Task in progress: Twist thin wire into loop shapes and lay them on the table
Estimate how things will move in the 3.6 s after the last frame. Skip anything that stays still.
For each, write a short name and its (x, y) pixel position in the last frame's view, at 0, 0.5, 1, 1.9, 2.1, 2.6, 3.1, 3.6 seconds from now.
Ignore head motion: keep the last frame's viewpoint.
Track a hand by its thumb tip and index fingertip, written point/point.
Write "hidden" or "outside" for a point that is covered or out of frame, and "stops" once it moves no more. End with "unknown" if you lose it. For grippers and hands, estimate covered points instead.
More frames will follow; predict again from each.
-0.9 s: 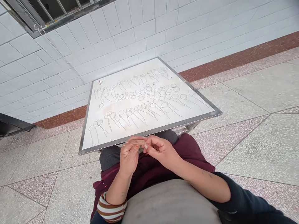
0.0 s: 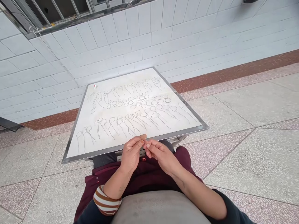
thin piece of wire: (145, 143) (131, 152) (116, 159) (105, 169) (97, 170) (99, 168) (101, 162) (98, 151)
left hand: (143, 140)/(145, 141) (129, 147)/(123, 135) (111, 154)/(110, 144) (96, 155)/(98, 153) (87, 155)/(89, 152) (91, 157)/(95, 154) (95, 152)/(99, 148) (89, 145)/(96, 140)
right hand: (146, 143)/(144, 148) (132, 152)/(132, 154) (117, 161)/(120, 165) (111, 178)/(114, 184) (110, 190)/(113, 197) (100, 175)/(104, 179) (103, 166)/(105, 170) (96, 153)/(101, 155)

